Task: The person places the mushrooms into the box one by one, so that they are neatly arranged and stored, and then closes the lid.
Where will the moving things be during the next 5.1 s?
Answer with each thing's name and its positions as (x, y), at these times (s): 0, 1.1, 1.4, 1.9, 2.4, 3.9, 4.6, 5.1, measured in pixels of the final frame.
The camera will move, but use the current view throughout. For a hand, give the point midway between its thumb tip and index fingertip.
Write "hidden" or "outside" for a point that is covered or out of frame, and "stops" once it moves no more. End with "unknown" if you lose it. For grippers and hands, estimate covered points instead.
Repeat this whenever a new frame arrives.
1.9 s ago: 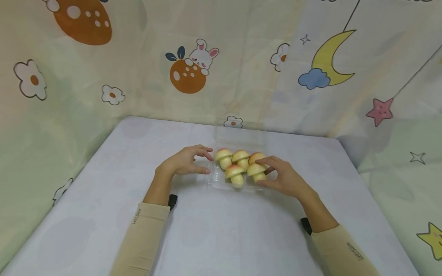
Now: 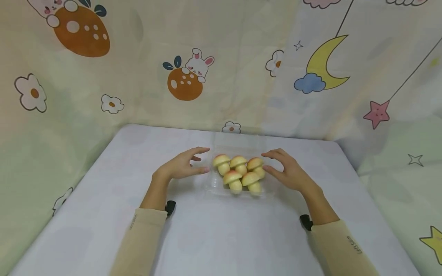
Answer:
left hand: (210, 159) (213, 133) (217, 125) (219, 126) (211, 110) (209, 158) (209, 177) (208, 178)
right hand: (265, 163) (272, 136) (275, 132) (270, 133) (276, 123) (283, 167) (279, 183) (277, 183)

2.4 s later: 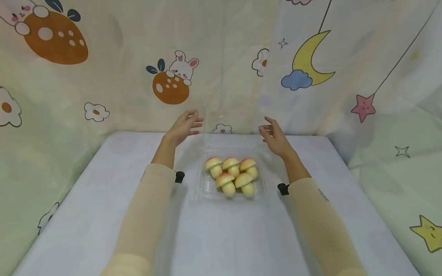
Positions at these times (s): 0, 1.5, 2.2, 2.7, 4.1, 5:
clear plastic box with hinged lid: (231, 163) (234, 170) (234, 172) (234, 173) (231, 172) (231, 167)
left hand: (199, 113) (198, 163) (200, 182) (199, 183) (198, 198) (201, 192)
right hand: (265, 122) (274, 166) (270, 183) (268, 183) (267, 197) (264, 189)

